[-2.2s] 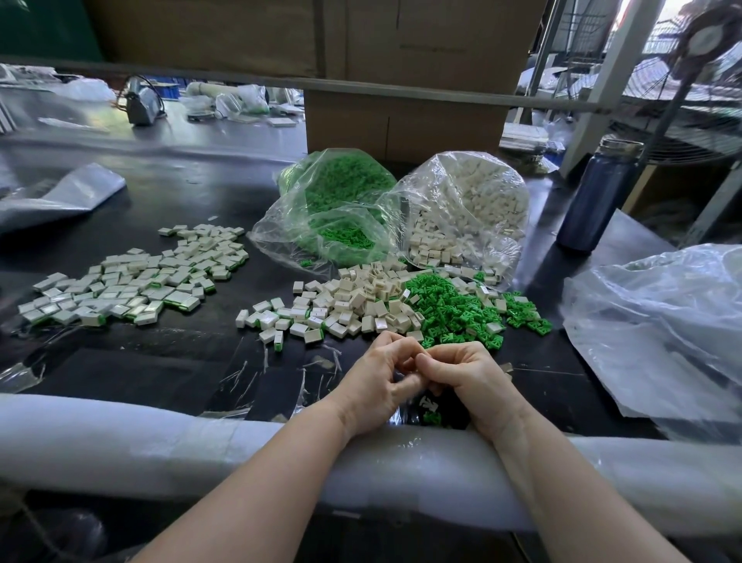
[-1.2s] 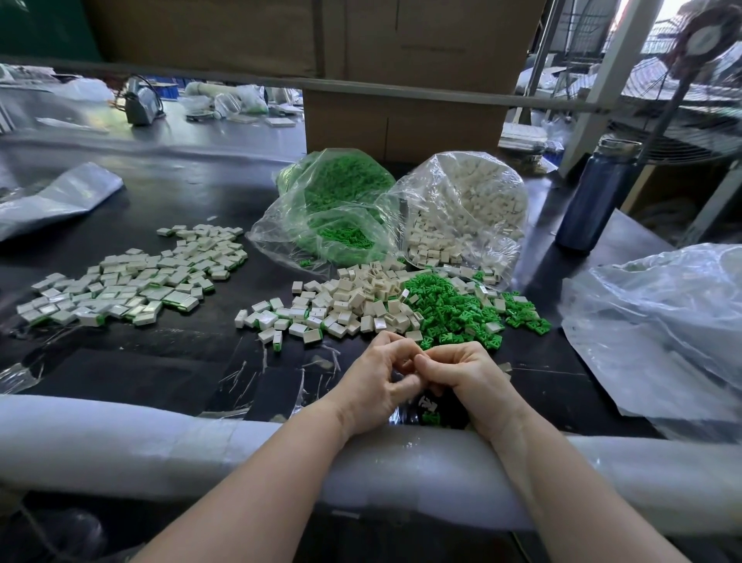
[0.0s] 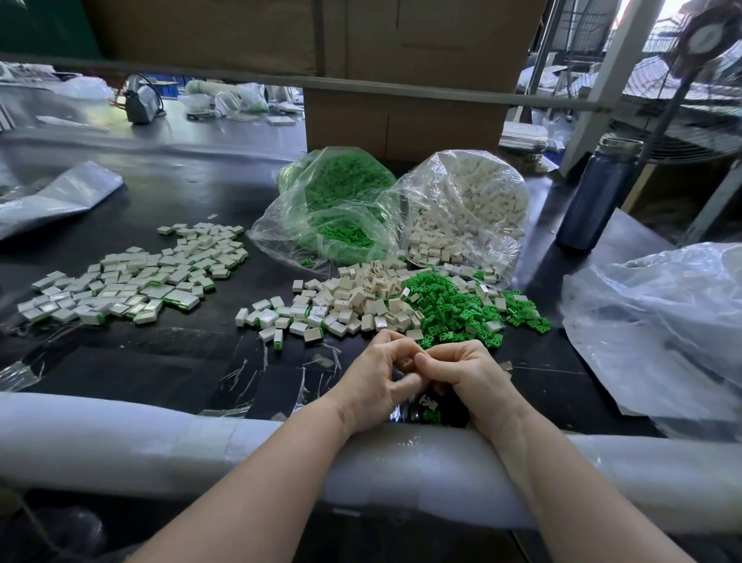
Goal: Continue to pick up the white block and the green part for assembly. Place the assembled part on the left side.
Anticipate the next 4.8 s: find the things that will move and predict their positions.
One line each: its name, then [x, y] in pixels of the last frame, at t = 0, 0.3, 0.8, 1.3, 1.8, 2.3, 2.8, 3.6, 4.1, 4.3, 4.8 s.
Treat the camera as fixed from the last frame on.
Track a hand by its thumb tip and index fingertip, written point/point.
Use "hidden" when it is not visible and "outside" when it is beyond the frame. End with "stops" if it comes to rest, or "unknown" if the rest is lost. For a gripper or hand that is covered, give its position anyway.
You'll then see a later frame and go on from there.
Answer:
white block with green insert: [414, 358] [414, 357] [413, 349] [402, 345] [355, 340] [311, 336] stops
white plastic block: hidden hidden hidden hidden [389, 339] hidden hidden [399, 354] [409, 352] [410, 355] [411, 359]
left hand: [425, 373]/[432, 367] [427, 373]/[433, 367] [416, 352]/[419, 347] [403, 348]/[405, 333] [356, 338]/[338, 317] [395, 352]/[402, 312] [388, 351]/[398, 335] [406, 351]/[408, 350] [414, 352]/[415, 348] [414, 355]/[415, 353] [415, 356]/[415, 354]
right hand: [408, 361]/[402, 370] [409, 359]/[402, 370] [417, 345]/[411, 343] [420, 341]/[420, 346] [465, 338]/[462, 336] [468, 354]/[459, 334] [449, 344]/[435, 321] [429, 346]/[418, 339] [420, 349]/[422, 342] [420, 352]/[422, 347] [417, 355]/[419, 353]

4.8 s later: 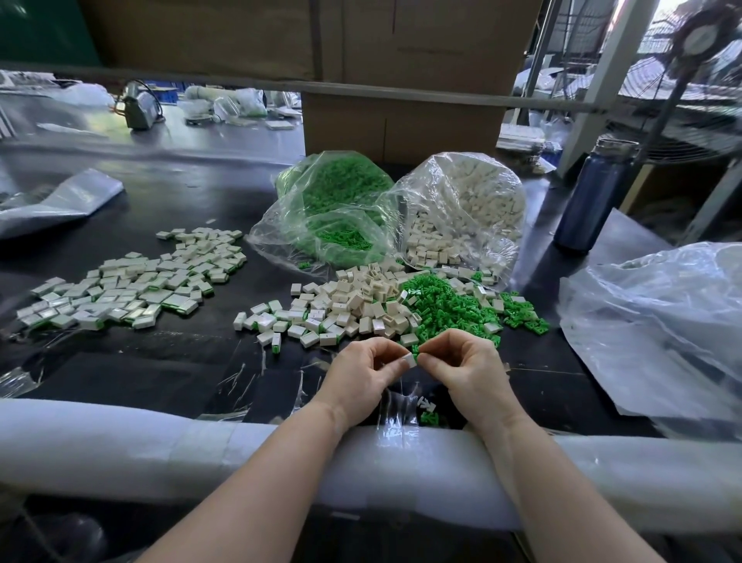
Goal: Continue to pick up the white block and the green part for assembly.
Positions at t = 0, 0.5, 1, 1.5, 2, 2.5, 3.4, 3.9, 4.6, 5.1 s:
white plastic block: [409, 361] [409, 366] [411, 377] [413, 373] [408, 357] [410, 366] [409, 357] [408, 364] hidden hidden
small green plastic part: [416, 353] [417, 361] [418, 372] [418, 369] [415, 354] [414, 365] [410, 355] hidden hidden hidden
left hand: [412, 359]/[413, 357] [407, 359]/[415, 354] [413, 369]/[418, 363] [415, 363]/[422, 356] [408, 353]/[412, 354] [410, 362]/[414, 362] [415, 359]/[421, 353] [415, 371]/[426, 363] [415, 375]/[428, 368] [418, 376]/[428, 369]
right hand: [415, 358]/[416, 355] [413, 363]/[418, 351] [415, 376]/[421, 367] [414, 370]/[419, 362] [412, 356]/[413, 359] [409, 364]/[411, 370] [408, 345]/[397, 349] [404, 360]/[393, 363] [406, 363]/[394, 366] [406, 364]/[397, 369]

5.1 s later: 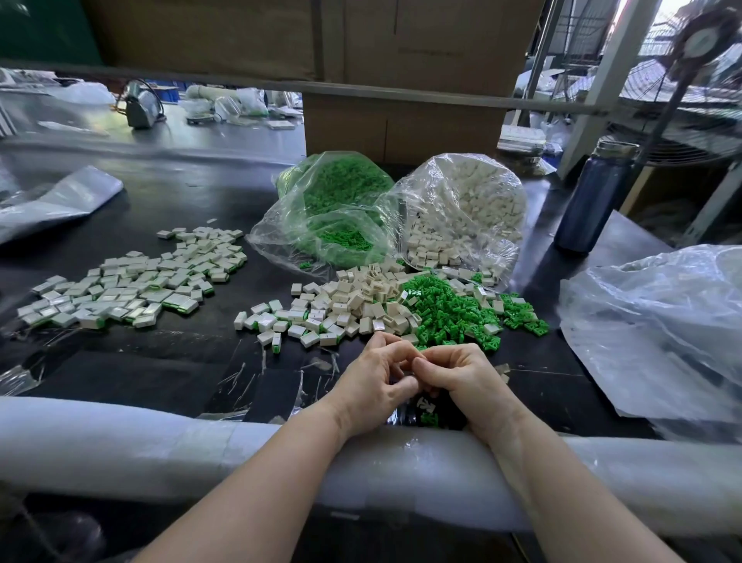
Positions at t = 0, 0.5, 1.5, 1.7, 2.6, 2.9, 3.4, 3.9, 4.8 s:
left hand: [418, 377]/[428, 370] [416, 377]/[425, 371] [418, 377]/[427, 372] [418, 378]/[428, 372] [419, 376]/[427, 371] [420, 377]/[426, 372] [414, 359]/[422, 351] [407, 355]/[409, 347] [416, 367]/[412, 354]
right hand: [406, 365]/[397, 370] [408, 362]/[399, 373] [407, 365]/[399, 373] [406, 364]/[398, 373] [408, 365]/[399, 374] [408, 366]/[402, 376] [417, 338]/[397, 349] [404, 366]/[404, 359] [411, 364]/[409, 364]

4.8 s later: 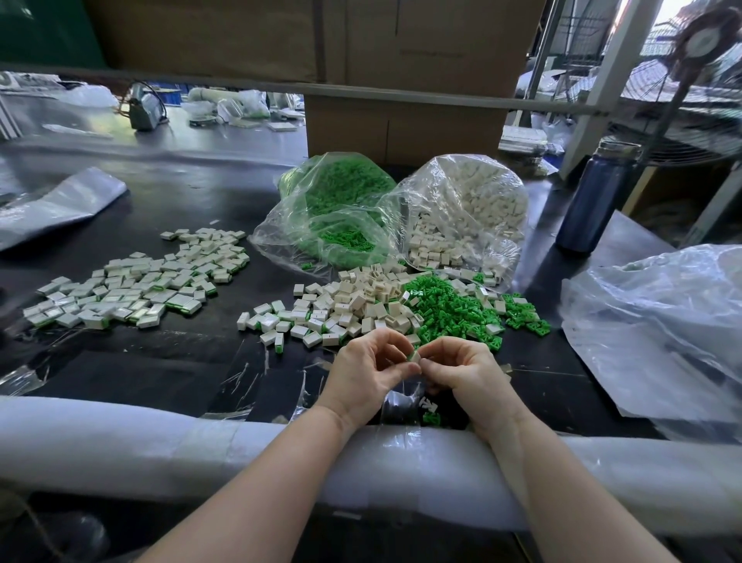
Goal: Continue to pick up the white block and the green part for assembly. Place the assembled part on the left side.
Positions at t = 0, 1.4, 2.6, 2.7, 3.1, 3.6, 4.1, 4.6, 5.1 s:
white plastic block: [414, 360] [418, 365] [423, 355] [422, 355] [398, 348] [322, 331] hidden hidden hidden
left hand: [418, 367]/[414, 354] [425, 376]/[414, 367] [400, 350]/[405, 359] [406, 349]/[407, 355] [397, 348]/[401, 341] [338, 327]/[322, 306] [363, 340]/[338, 302] [401, 353]/[387, 312] [403, 356]/[408, 332]
right hand: [413, 364]/[411, 364] [418, 362]/[411, 361] [421, 351]/[420, 348] [422, 351]/[421, 349] [423, 346]/[420, 350] [446, 339]/[444, 340] [474, 354]/[463, 337] [434, 355]/[429, 333] [442, 361]/[424, 341]

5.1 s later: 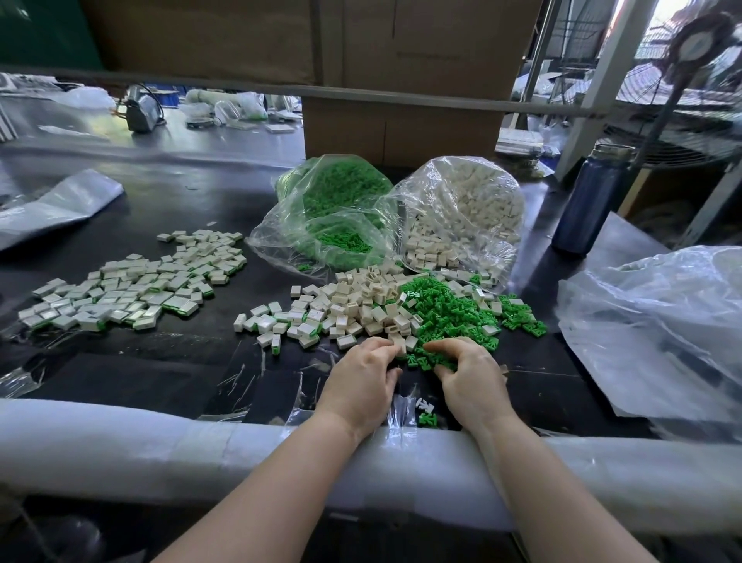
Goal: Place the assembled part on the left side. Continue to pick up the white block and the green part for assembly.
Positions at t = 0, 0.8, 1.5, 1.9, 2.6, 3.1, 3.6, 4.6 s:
left hand: [399, 357]/[405, 333] [397, 357]/[393, 325] [391, 355]/[382, 323] [395, 359]/[390, 345] [392, 359]/[406, 345] [395, 366]/[397, 356] [397, 367]/[396, 354] [408, 364]/[405, 357]
right hand: [438, 361]/[420, 342] [418, 364]/[423, 354] [420, 362]/[427, 358] [420, 359]/[427, 356] [417, 355]/[414, 344] [417, 354]/[407, 347] [415, 356]/[404, 346] [407, 360]/[408, 361]

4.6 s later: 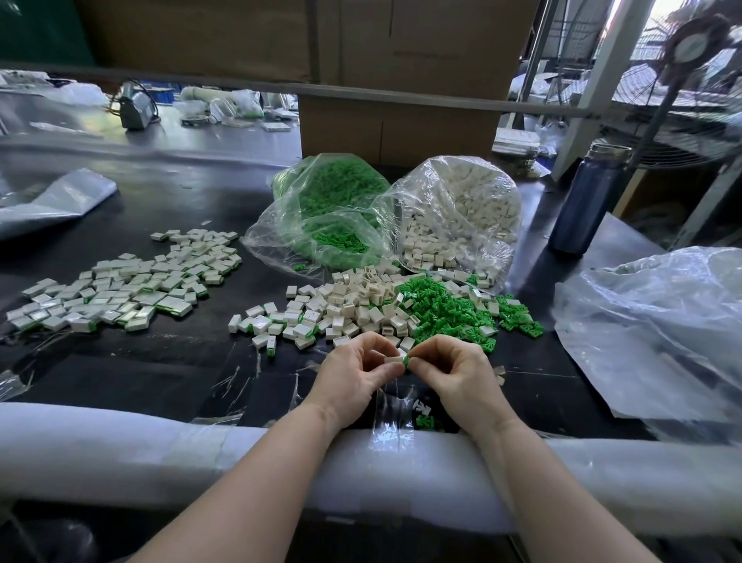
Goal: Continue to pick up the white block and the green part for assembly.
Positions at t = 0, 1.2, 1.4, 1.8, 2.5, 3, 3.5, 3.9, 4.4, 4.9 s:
white plastic block: [393, 360] [394, 356] [393, 354] [398, 333] [400, 345] [403, 348] [402, 362] [402, 364] [395, 346] [390, 343]
small green plastic part: [407, 361] [419, 347] [422, 342] [416, 329] [408, 342] [408, 347] [407, 362] [407, 363] [409, 344] [420, 344]
left hand: [405, 366]/[402, 358] [401, 356]/[402, 355] [399, 354]/[400, 352] [404, 333]/[399, 328] [403, 344]/[401, 341] [400, 348]/[411, 342] [403, 357]/[413, 354] [403, 360]/[412, 354] [404, 351]/[403, 341] [398, 342]/[400, 338]
right hand: [404, 362]/[405, 363] [416, 351]/[417, 346] [421, 341]/[421, 337] [415, 328]/[416, 322] [406, 346]/[409, 344] [403, 352]/[406, 345] [401, 362]/[407, 354] [400, 364]/[407, 356] [410, 337]/[410, 338] [424, 339]/[419, 340]

